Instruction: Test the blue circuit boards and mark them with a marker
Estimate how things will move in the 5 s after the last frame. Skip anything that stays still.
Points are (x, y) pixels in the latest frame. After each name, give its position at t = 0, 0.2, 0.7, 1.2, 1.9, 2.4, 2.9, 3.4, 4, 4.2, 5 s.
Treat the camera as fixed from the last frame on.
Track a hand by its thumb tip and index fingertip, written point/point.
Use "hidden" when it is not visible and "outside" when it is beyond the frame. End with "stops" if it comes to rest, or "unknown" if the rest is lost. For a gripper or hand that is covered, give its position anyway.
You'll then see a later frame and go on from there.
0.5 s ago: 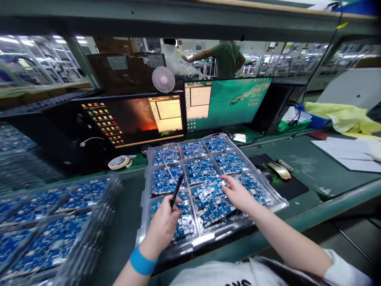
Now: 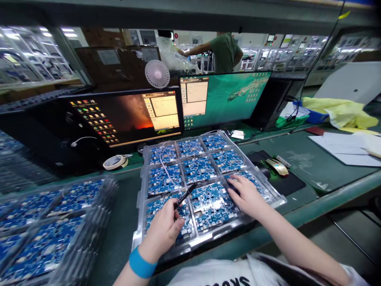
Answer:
black marker pen: (185, 196) (185, 197) (185, 196) (187, 196) (188, 196) (188, 198) (191, 199) (234, 230) (245, 201) (234, 197) (220, 177)
left hand: (184, 217)/(182, 205) (185, 216)/(183, 205) (185, 215)/(184, 204) (186, 215)/(185, 204) (185, 216)/(184, 206) (185, 217)/(184, 205) (187, 219)/(185, 205) (208, 257)/(205, 217) (192, 221)/(184, 206) (193, 221)/(185, 201) (212, 248)/(207, 214)
right hand: (231, 190)/(228, 182) (264, 194)/(257, 183) (264, 210)/(259, 208) (267, 207)/(263, 210) (267, 203)/(262, 200) (249, 204)/(239, 199) (248, 201)/(239, 194) (217, 230)/(201, 215) (231, 204)/(222, 203) (222, 202)/(216, 202) (213, 185)/(213, 184)

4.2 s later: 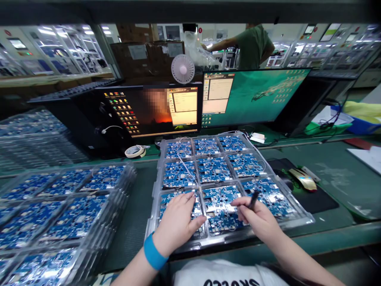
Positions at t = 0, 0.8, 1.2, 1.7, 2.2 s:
black marker pen: (252, 203) (237, 180) (224, 181) (223, 183) (219, 187)
left hand: (207, 220)/(198, 197) (227, 251)/(222, 215) stops
right hand: (238, 206)/(231, 205) (228, 186)/(228, 185) (223, 186)/(223, 189) (223, 188)/(221, 188) (221, 191)/(219, 191)

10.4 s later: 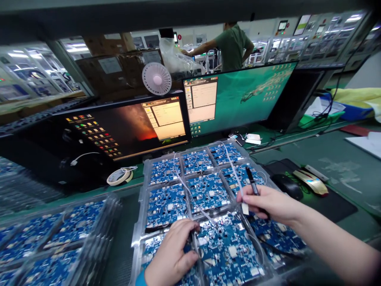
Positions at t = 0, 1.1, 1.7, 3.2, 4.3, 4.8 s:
black marker pen: (255, 189) (242, 161) (240, 165) hidden hidden hidden
white test cable: (232, 167) (230, 139) (227, 140) (228, 144) stops
right hand: (241, 198)/(240, 202) (240, 165)/(237, 165) (238, 167)/(235, 167) unknown

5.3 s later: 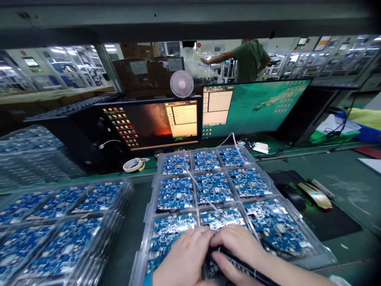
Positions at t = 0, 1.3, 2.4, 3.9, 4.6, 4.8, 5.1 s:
black marker pen: (247, 269) (278, 265) outside (241, 252) (196, 211) stops
white test cable: (192, 178) (192, 178) (192, 178) (189, 175) (160, 164) stops
left hand: outside/(217, 242) outside/(224, 274) outside outside/(217, 239) (201, 230)/(192, 214) stops
right hand: (217, 258)/(210, 252) (252, 250)/(251, 258) outside/(222, 249) (217, 200)/(220, 208) (176, 179)/(180, 186) stops

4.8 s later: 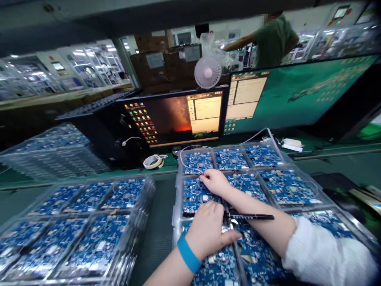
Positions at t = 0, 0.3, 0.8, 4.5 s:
black marker pen: (233, 217) (235, 216) (234, 216) (320, 240)
white test cable: (181, 160) (182, 160) (180, 160) (192, 151)
left hand: (243, 239)/(225, 217) (244, 238)/(225, 218) (244, 236)/(227, 211) (299, 262)/(265, 230)
right hand: (200, 176)/(205, 183) (200, 177)/(204, 183) (198, 180)/(202, 184) (312, 246)/(292, 239)

